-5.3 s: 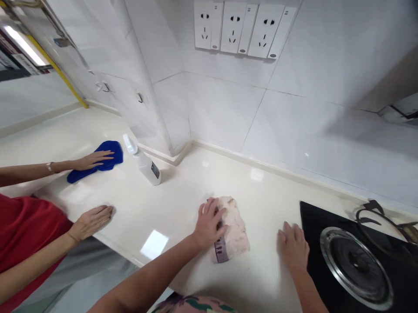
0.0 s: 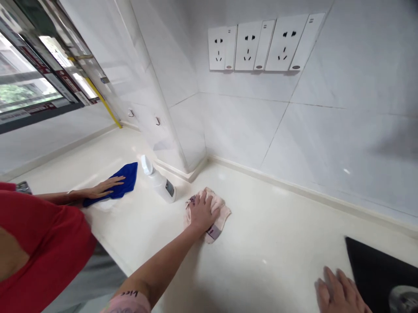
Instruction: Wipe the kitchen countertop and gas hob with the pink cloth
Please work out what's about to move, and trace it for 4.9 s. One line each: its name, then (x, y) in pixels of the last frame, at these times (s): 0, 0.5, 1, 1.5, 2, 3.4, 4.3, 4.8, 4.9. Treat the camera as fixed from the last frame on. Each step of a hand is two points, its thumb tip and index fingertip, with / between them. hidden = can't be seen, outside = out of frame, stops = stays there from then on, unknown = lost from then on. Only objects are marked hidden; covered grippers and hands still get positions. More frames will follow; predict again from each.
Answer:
pink cloth with purple stripe: (208, 215) (256, 281) (276, 295) (257, 272) (299, 219) (313, 216) (386, 255) (317, 270) (332, 262)
left hand: (217, 210)/(211, 197) (276, 292)/(267, 258) (228, 258)/(226, 241) (210, 255)/(207, 237) stops
right hand: (320, 283)/(327, 266) (323, 283)/(327, 268) (328, 288)/(326, 270) (251, 277)/(249, 247) (300, 216)/(305, 206) (317, 215)/(321, 210) (386, 244)/(394, 241) (330, 276)/(331, 264) (343, 266)/(346, 256)

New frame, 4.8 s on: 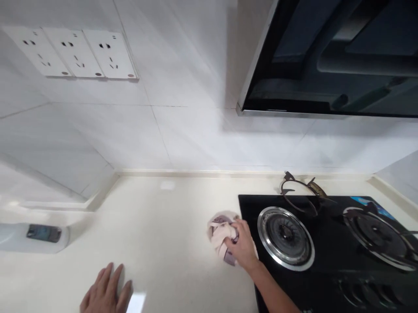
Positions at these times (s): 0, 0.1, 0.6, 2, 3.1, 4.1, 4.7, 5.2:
pink cloth with purple stripe: (225, 236) (234, 223) (250, 266) (273, 299) (240, 211) (250, 271) (198, 255) (211, 291)
right hand: (229, 235)/(229, 226) (235, 223)/(237, 214) (250, 271)/(250, 256) (282, 308)/(283, 289) (233, 214)/(237, 201) (248, 281)/(239, 258) (186, 271)/(185, 251) (239, 272)/(234, 258)

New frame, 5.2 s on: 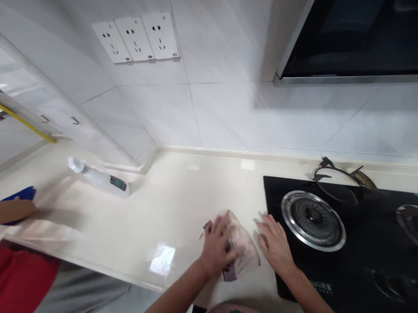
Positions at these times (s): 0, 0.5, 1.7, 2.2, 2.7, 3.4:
pink cloth with purple stripe: (232, 245) (245, 238) (197, 239) (195, 210) (224, 231) (222, 180)
left hand: (232, 247)/(231, 226) (257, 252)/(254, 229) (204, 240)/(200, 226) (207, 207)/(198, 197) (230, 240)/(228, 216) (232, 183)/(228, 172)
right hand: (258, 236)/(254, 225) (269, 236)/(263, 226) (263, 235)/(263, 224) (259, 234)/(261, 222) (262, 235)/(267, 219) (259, 233)/(265, 218)

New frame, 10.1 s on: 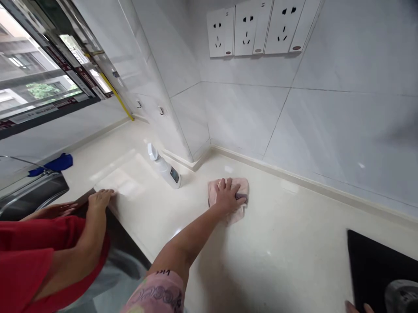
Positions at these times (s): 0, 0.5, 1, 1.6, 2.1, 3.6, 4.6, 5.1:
pink cloth with purple stripe: (229, 198) (183, 236) (199, 237) (226, 244) (282, 218) (211, 274) outside (194, 289)
left hand: (243, 201)/(239, 187) (192, 234)/(192, 217) (213, 236)/(211, 218) (234, 252)/(234, 232) (302, 234)/(294, 212) (218, 287)/(218, 260) outside (194, 309)/(201, 288)

